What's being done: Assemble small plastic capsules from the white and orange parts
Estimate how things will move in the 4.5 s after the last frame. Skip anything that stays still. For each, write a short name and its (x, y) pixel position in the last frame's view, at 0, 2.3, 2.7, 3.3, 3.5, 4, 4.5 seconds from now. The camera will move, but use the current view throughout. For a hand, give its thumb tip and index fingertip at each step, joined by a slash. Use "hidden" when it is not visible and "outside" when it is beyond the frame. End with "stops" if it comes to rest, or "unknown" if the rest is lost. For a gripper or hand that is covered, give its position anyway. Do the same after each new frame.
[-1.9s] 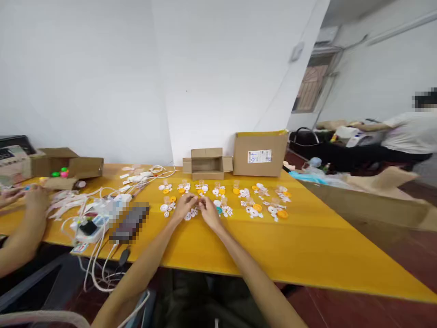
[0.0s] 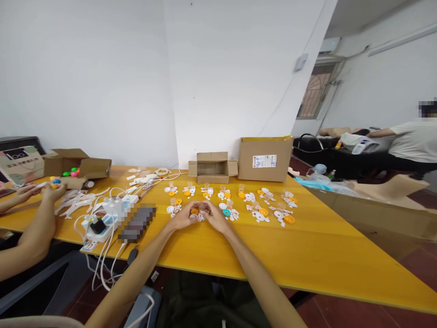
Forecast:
orange round plastic base: (195, 211) (205, 232) stops
left hand: (201, 221)/(203, 206) (195, 210)/(197, 207) (194, 211)/(194, 213) (195, 208)/(196, 210) (192, 212)/(199, 210) (194, 218)/(205, 213) (195, 217)/(203, 218)

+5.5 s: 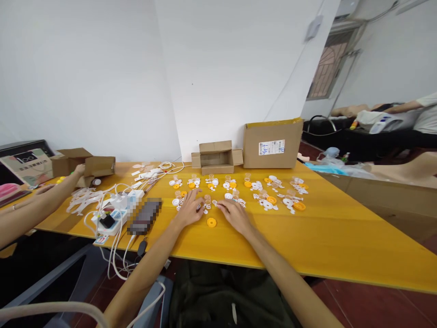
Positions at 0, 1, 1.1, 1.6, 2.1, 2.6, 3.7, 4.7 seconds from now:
orange round plastic base: (212, 221) (212, 221) (212, 221) (212, 221) (212, 221) (212, 222) (210, 211) (208, 216)
right hand: (217, 204)/(213, 207) (211, 212)/(206, 211) (211, 213)/(207, 213) (213, 210)/(209, 210) (212, 212)/(207, 212) (205, 228)/(206, 218) (206, 216)/(206, 211) (204, 221)/(207, 216)

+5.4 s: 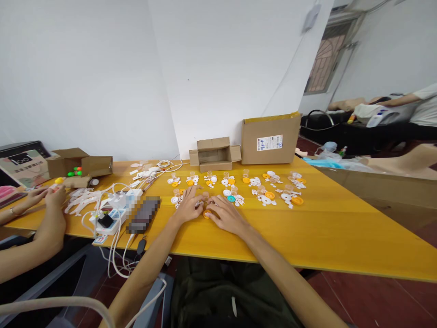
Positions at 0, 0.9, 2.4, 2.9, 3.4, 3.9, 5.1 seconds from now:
small white plastic part: hidden hidden hidden hidden hidden (210, 202) (210, 211)
left hand: (199, 204)/(207, 202) (198, 200)/(204, 200) (201, 203)/(205, 203) (201, 201)/(205, 204) (203, 199)/(206, 202) (209, 200)/(211, 203) (207, 217)/(210, 213)
right hand: (206, 213)/(205, 213) (216, 203)/(211, 205) (212, 206)/(208, 207) (212, 205)/(207, 208) (212, 204)/(207, 206) (212, 203)/(210, 208) (213, 212)/(211, 215)

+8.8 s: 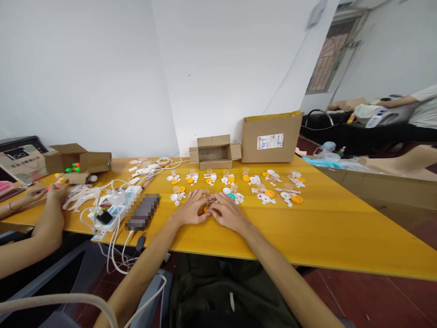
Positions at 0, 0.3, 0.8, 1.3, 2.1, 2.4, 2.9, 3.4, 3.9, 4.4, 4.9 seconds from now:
left hand: (207, 214)/(212, 207) (207, 215)/(211, 208) (207, 215)/(209, 211) (207, 214)/(210, 210) (207, 215)/(210, 210) (207, 215)/(209, 211) (206, 214)/(209, 211) (207, 214)/(210, 210) (207, 213)/(210, 208) (195, 202)/(201, 200) (198, 202)/(200, 204)

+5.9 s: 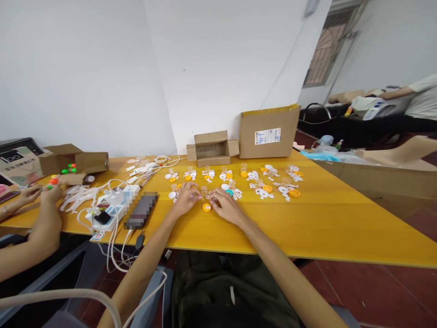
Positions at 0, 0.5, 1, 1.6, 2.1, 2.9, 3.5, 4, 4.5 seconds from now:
small white plastic gear: (202, 198) (204, 200) (205, 204) (206, 206) stops
left hand: (199, 196)/(201, 198) (204, 200)/(203, 202) (205, 203)/(204, 205) (205, 206)/(205, 208) stops
right hand: (211, 202)/(208, 205) (211, 202)/(209, 206) (211, 205)/(208, 207) (210, 206)/(205, 208) (205, 211)/(205, 208) stops

